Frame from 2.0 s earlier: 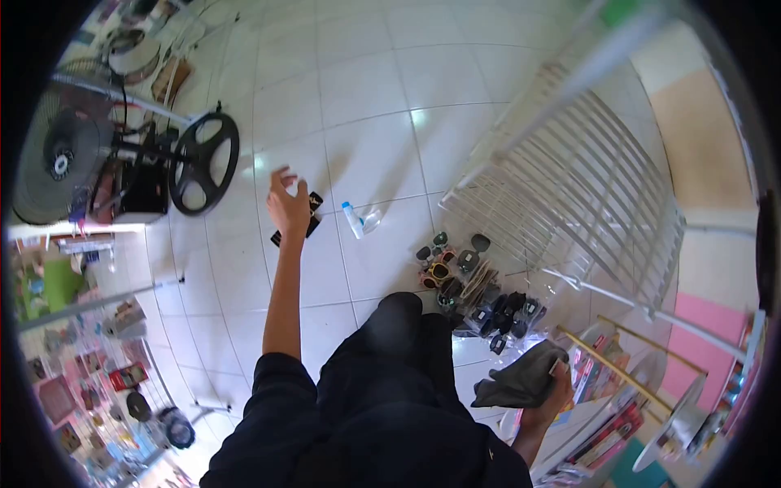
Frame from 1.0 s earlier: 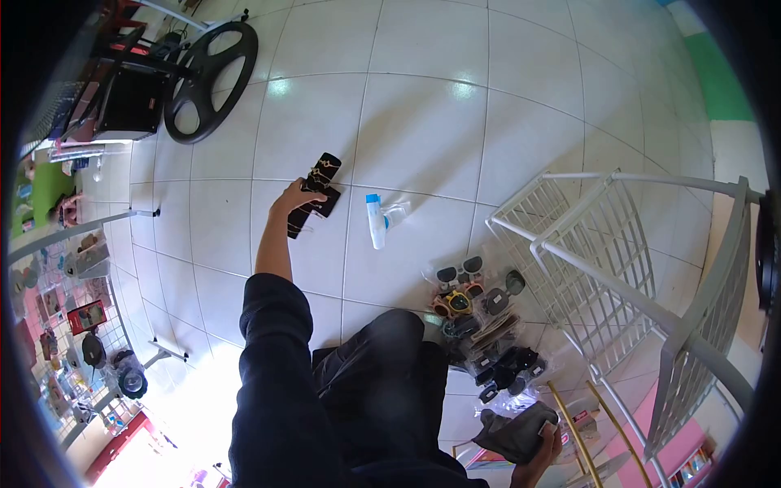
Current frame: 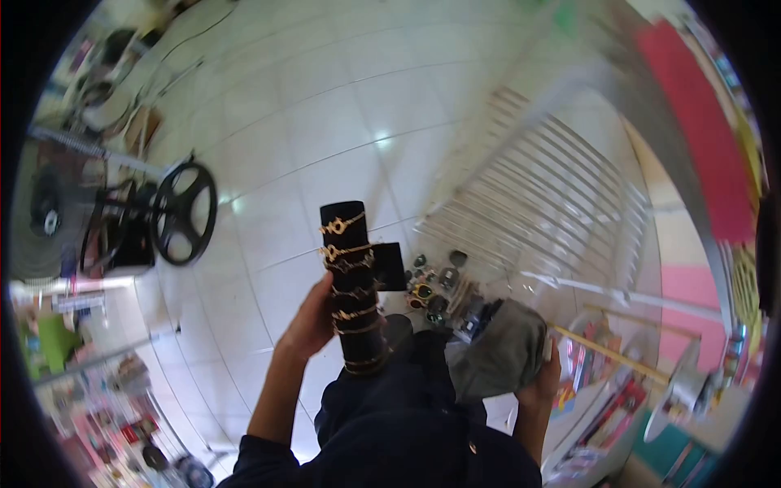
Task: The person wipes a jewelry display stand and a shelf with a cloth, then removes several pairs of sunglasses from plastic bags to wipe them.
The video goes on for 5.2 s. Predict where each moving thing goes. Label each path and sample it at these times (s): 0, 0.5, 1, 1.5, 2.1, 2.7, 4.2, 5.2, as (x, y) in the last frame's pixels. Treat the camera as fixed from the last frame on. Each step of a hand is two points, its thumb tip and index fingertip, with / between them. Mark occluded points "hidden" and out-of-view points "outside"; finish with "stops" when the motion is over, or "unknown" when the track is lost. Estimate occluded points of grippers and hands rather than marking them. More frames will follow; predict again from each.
black bracelet display stand: (354, 287) (495, 346) (509, 349) (509, 347) (536, 352) (536, 351) (541, 361) (534, 354)
gray cleaning cloth: (500, 351) (558, 352) (578, 361) (576, 358) (582, 372) (571, 377) (592, 393) (575, 364)
left hand: (323, 267)/(368, 273) (504, 324)/(515, 354) (523, 334)/(526, 343) (523, 331)/(524, 341) (559, 353)/(549, 340) (556, 359)/(550, 342) (564, 371)/(545, 347) (562, 325)/(559, 351)
right hand: (551, 339)/(528, 322) (545, 384)/(535, 369) (566, 388)/(555, 372) (567, 385)/(554, 371) (560, 395)/(575, 376) (562, 398)/(563, 381) (585, 397)/(600, 387) (553, 379)/(568, 370)

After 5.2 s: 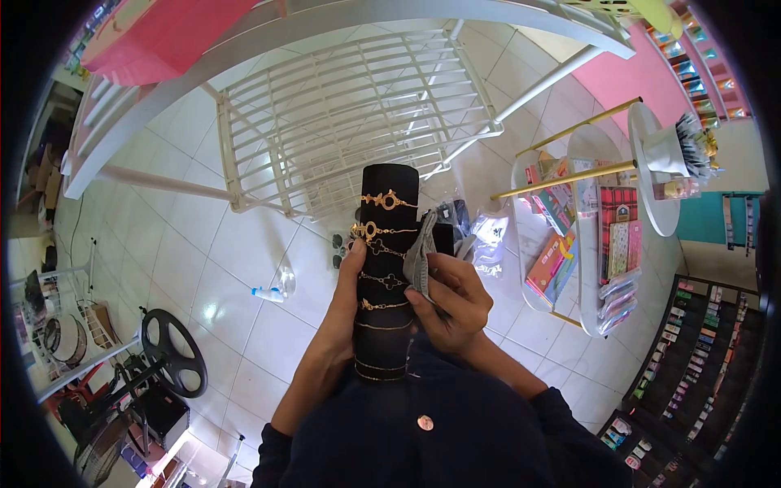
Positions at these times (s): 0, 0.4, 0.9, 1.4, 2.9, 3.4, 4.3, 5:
black bracelet display stand: (384, 271) (388, 263) (388, 256) (383, 246) (384, 232) (390, 230) (393, 222) (386, 222)
gray cleaning cloth: (422, 254) (444, 261) (417, 257) (415, 260) (556, 256) (483, 276) (441, 285) (438, 303)
left hand: (352, 237)/(404, 251) (353, 235)/(407, 245) (351, 234)/(403, 239) (337, 241)/(383, 233) (341, 229)/(392, 221) (357, 227)/(371, 213) (359, 220)/(375, 212) (349, 220)/(371, 212)
right hand: (407, 286)/(416, 267) (435, 272)/(437, 253) (413, 296)/(417, 271) (423, 303)/(414, 271) (617, 241)/(600, 209) (504, 310)/(503, 269) (436, 327)/(411, 307) (444, 334)/(423, 313)

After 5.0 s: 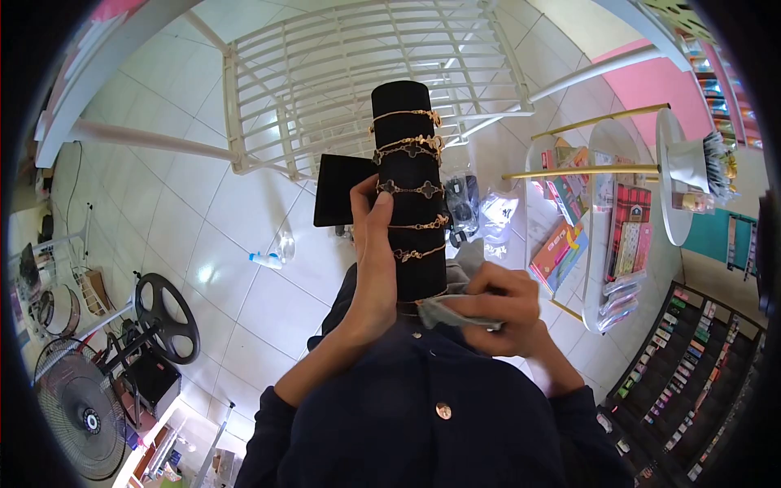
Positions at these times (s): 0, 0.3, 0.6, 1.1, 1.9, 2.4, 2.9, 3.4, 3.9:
black bracelet display stand: (411, 195) (400, 213) (387, 228) (423, 262) (426, 261) hidden hidden hidden hidden
gray cleaning cloth: (461, 290) (508, 245) (450, 219) (550, 228) (694, 416) hidden (703, 352) (606, 297) (595, 278)
left hand: (370, 190)/(394, 183) (358, 199)/(428, 205) (343, 218)/(422, 223) (392, 244)/(448, 283) unknown
right hand: (463, 324)/(447, 301) (539, 239)/(531, 207) (460, 249)/(453, 214) (514, 271)/(531, 143) unknown

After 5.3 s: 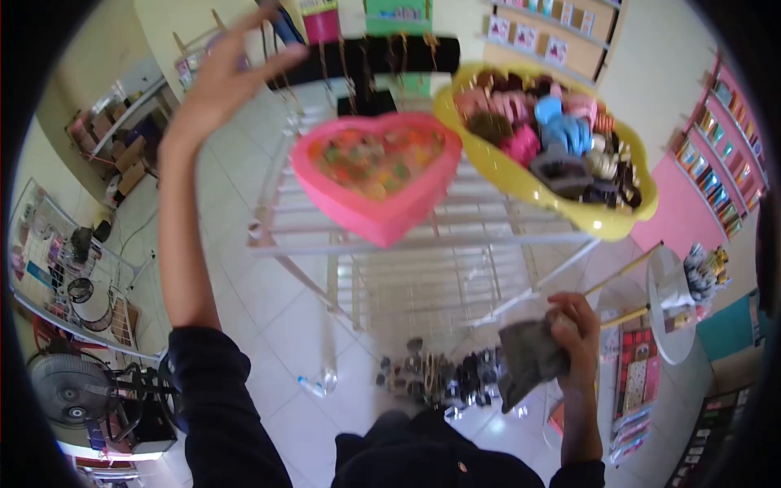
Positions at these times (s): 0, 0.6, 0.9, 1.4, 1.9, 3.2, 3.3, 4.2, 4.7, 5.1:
gray cleaning cloth: (531, 357) (520, 269) (507, 285) (494, 270) (407, 273) (397, 261) (396, 264) (405, 265) (426, 244) (393, 265)
left hand: (298, 54)/(273, 10) (334, 282)/(331, 266) (332, 290)/(327, 272) (333, 289)/(329, 273) (336, 292)/(323, 273) (344, 298)/(322, 275) (343, 298)/(321, 274) (344, 299)/(327, 276) (346, 298)/(343, 290) (340, 297)/(334, 284)
right hand: (552, 330)/(554, 302) (524, 265)/(540, 244) (451, 287)/(472, 256) (448, 288)/(466, 257) (342, 277)/(348, 243) (358, 214)/(353, 200) (355, 212)/(349, 200) (371, 212)/(368, 202) (402, 192)/(407, 183) (349, 209)/(350, 198)

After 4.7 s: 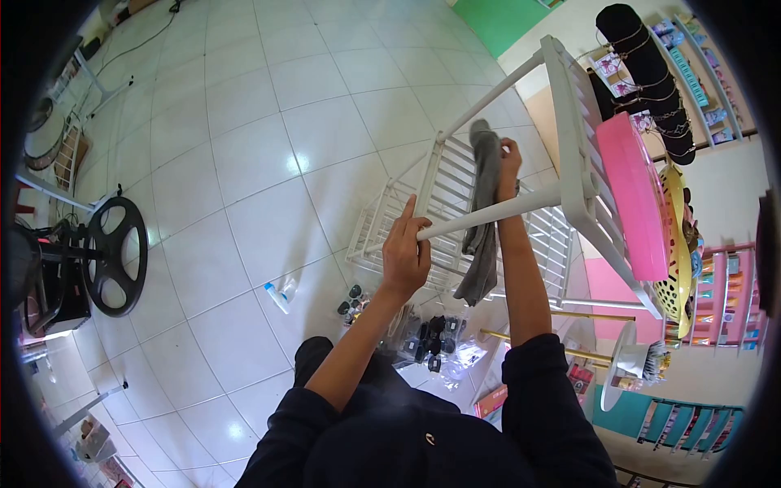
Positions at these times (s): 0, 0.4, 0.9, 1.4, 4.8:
gray cleaning cloth: (483, 207) (466, 218) (459, 238) (470, 238) (536, 247)
yellow basket of hair clips: (677, 244) (677, 244) (677, 244) (677, 244) (652, 215)
left hand: (422, 235)/(425, 226) (422, 234)/(419, 214) (457, 132)/(458, 119) (444, 131)/(440, 128) unknown
right hand: (490, 147)/(499, 142) (451, 134)/(458, 125) (447, 135)/(453, 125) (496, 164)/(499, 159) (669, 298)/(682, 292)

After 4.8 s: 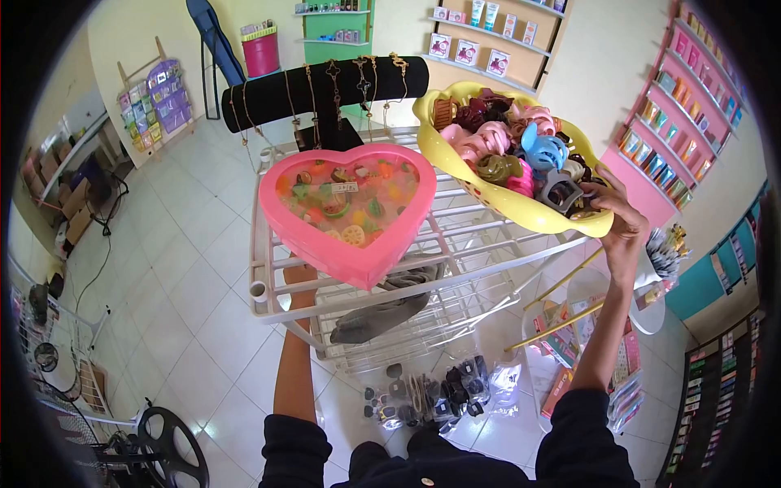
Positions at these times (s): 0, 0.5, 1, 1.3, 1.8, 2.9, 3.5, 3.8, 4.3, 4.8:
gray cleaning cloth: (388, 305) (388, 305) (372, 310) (376, 306) (390, 305) (424, 296) (419, 317) (367, 321) (375, 316) (366, 322)
yellow basket of hair clips: (515, 156) (524, 199) stops
right hand: (582, 220)/(589, 201) (414, 342)/(412, 320) (374, 303)/(371, 289) (375, 303)/(372, 286) (398, 304)/(396, 301) (393, 300)/(412, 262) (427, 306)/(417, 293) (357, 355)/(334, 336) (342, 336)/(337, 334) (340, 356)/(336, 346)

